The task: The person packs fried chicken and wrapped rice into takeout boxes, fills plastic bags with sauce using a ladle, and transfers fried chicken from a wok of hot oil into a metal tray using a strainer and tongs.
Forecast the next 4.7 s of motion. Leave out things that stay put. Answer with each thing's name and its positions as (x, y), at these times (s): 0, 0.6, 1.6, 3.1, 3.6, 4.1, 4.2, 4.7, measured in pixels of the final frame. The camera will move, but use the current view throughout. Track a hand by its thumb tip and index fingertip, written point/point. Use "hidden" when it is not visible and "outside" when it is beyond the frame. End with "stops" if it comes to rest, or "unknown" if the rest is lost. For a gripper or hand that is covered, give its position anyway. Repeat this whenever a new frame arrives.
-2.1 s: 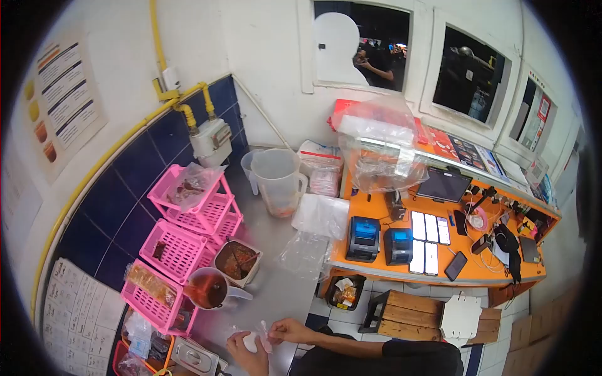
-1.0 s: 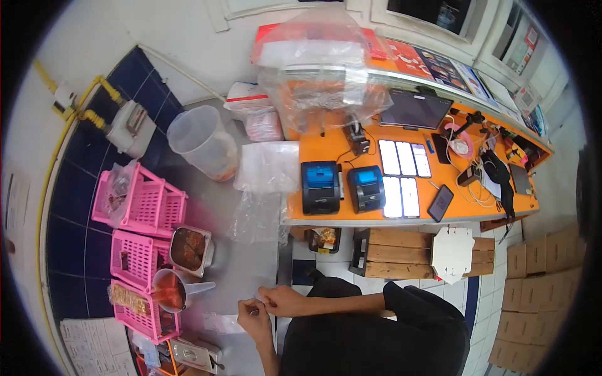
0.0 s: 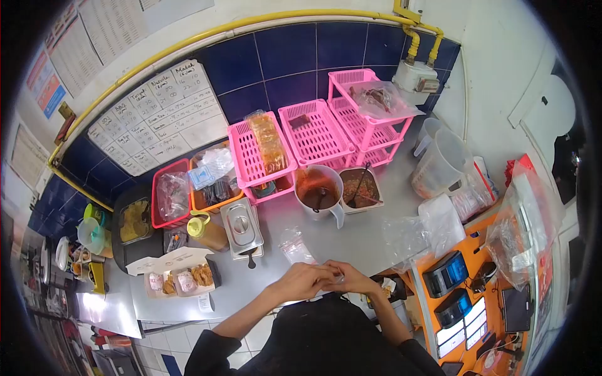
small clear sauce bag: (339, 278) (329, 256) (353, 250) (352, 225) (346, 218) (335, 242) (335, 242) (341, 238)
small black sauce ladle: (321, 198) (321, 198) (323, 197) (313, 195) (318, 192) (306, 223) (305, 227) (305, 207)
left hand: (329, 284)/(336, 279) (328, 276)/(333, 259) (325, 213)/(322, 205) (297, 196)/(292, 194) (303, 197)/(302, 192) (287, 225)/(285, 223) (288, 227)/(286, 225) (291, 218)/(290, 217)
right hand: (324, 290)/(321, 276) (319, 266)/(324, 253) (335, 255)/(347, 243) (340, 225)/(348, 220) (334, 219)/(340, 216) (323, 242)/(329, 233) (323, 242)/(330, 233) (327, 238)/(338, 229)

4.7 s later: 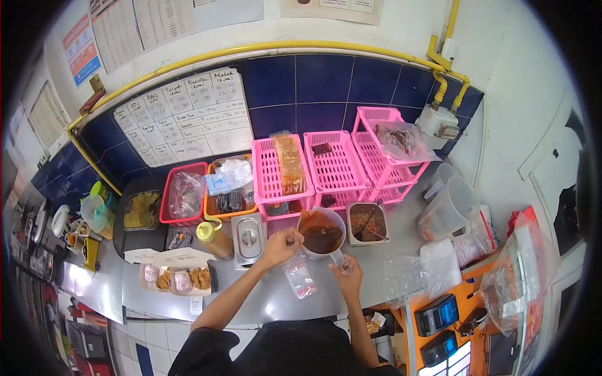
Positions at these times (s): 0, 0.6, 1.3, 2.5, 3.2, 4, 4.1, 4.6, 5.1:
small clear sauce bag: (345, 267) (346, 257) (337, 229) (329, 216) (331, 214) (333, 211) (333, 211) (334, 212) (347, 221)
small black sauce ladle: (315, 232) (315, 229) (310, 213) (317, 203) (320, 203) (325, 201) (325, 202) (327, 205) (323, 201)
left hand: (302, 241)/(300, 239) (290, 240)/(288, 240) (283, 225)/(283, 224) (286, 215)/(285, 212) (287, 215)/(286, 211) (293, 216)/(292, 212) stops
right hand: (332, 265)/(343, 258) (326, 255)/(337, 254) (318, 227)/(335, 226) (309, 213)/(331, 212) (311, 210)/(331, 210) (316, 206)/(332, 207) (316, 206)/(332, 207) (316, 208)/(335, 207) (326, 219)/(346, 218)

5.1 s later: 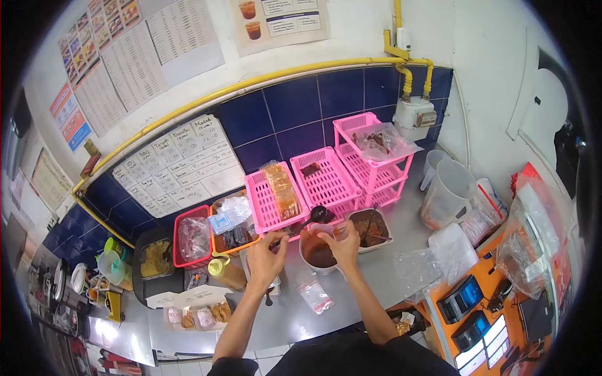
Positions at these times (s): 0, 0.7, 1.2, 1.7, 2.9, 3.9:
small clear sauce bag: (340, 231) (339, 253) (269, 311) (164, 328) hidden hidden
small black sauce ladle: (312, 218) (312, 258) (312, 258) hidden hidden hidden
left hand: (288, 241)/(286, 238) (340, 255)/(339, 251) (258, 306)/(263, 303) (155, 346)/(154, 342) unknown
right hand: (320, 234)/(339, 228) (338, 254)/(347, 245) (266, 302)/(267, 302) (162, 322)/(164, 322) unknown

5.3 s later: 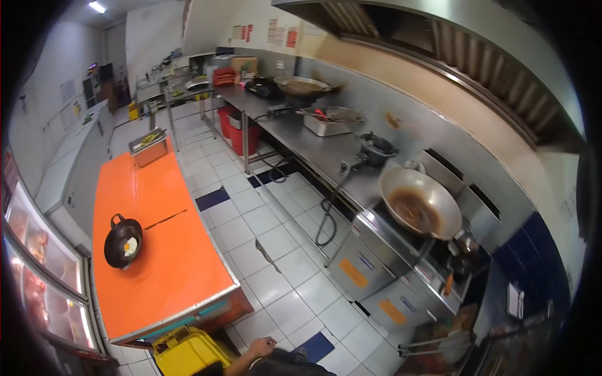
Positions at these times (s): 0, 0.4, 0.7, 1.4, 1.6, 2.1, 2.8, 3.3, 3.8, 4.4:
large long-handled strainer: (340, 115) (340, 115) (340, 115) (338, 112) (337, 107) (350, 84) (324, 81) (308, 82) (298, 78) (301, 78)
small wire-handled mesh skimmer: hidden (340, 113) (340, 113) (336, 107) (340, 112) (334, 73) (288, 70) (290, 77) (289, 78) (301, 71)
left hand: (272, 344)/(273, 342) (268, 247)/(268, 249) (279, 150)/(279, 151) (317, 105)/(317, 105) (320, 112)/(319, 114) (305, 79)/(307, 78) (275, 72)/(274, 73) (279, 74)/(279, 76) (281, 71)/(281, 73) (283, 71)/(286, 70)
right hand: (339, 375)/outside (327, 233)/(325, 235) (313, 180)/(311, 183) (309, 108)/(306, 110) (302, 104)/(300, 106) (304, 91)/(304, 95) (305, 80)/(307, 84) (289, 76)/(287, 79) stops

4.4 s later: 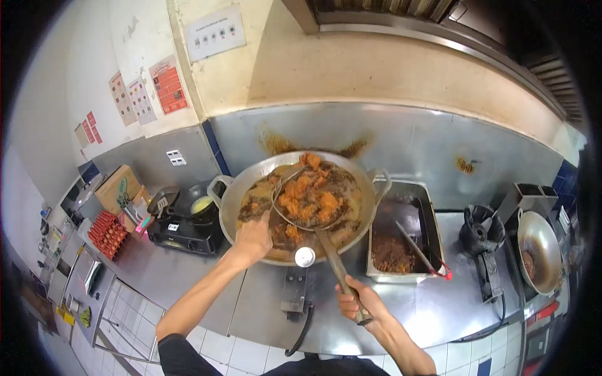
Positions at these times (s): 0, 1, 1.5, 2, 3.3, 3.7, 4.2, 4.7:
large long-handled strainer: (309, 200) (341, 199) (321, 214) (299, 212) (299, 215) (299, 215) (294, 211) (318, 205)
small wire-handled mesh skimmer: (290, 177) (250, 221) (262, 235) (261, 188) (276, 199) (235, 198) (255, 223) (257, 198)
left hand: (264, 231)/(264, 214) (225, 253)/(229, 259) (248, 257)/(254, 262) (255, 239)/(254, 230) (227, 266)/(233, 246) (203, 235)/(207, 233) (243, 237)/(246, 237) (248, 227)/(254, 227)
right hand: (349, 272)/(340, 285) (415, 262)/(414, 277) (387, 270)/(389, 287) (355, 274)/(349, 287) (295, 315)/(287, 316) (296, 313)/(291, 316) (336, 275)/(324, 276) (326, 294)/(323, 290)

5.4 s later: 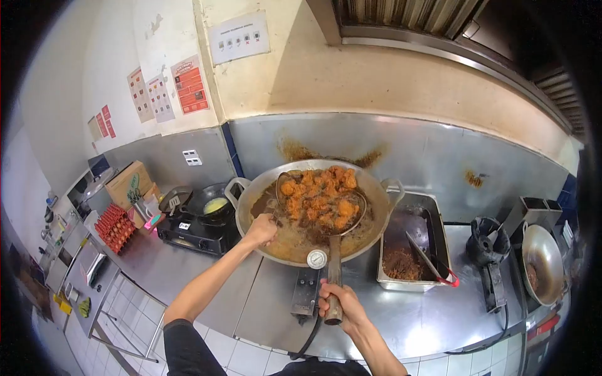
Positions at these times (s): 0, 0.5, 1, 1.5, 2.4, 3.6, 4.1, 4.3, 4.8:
large long-handled strainer: (334, 207) (334, 209) (323, 206) (323, 205) (330, 208) (345, 210) (363, 196) (365, 206) (403, 163)
small wire-handled mesh skimmer: (287, 186) (293, 184) (295, 187) (292, 173) (259, 195) (289, 243) stops
left hand: (272, 224)/(275, 223) (280, 223)/(281, 221) (280, 233)/(280, 214) (267, 223)/(268, 209) (226, 228)/(230, 220) (379, 316)/(379, 313) (418, 287)/(415, 284) (420, 289)/(417, 286) (455, 256)/(450, 253)
right hand: (325, 285)/(323, 282) (324, 285)/(322, 282) (339, 281)/(337, 282) (345, 291)/(339, 288) (353, 341)/(346, 331) (370, 345)/(364, 341) (425, 313)/(418, 311) (427, 313)/(423, 314) (460, 281)/(455, 285)

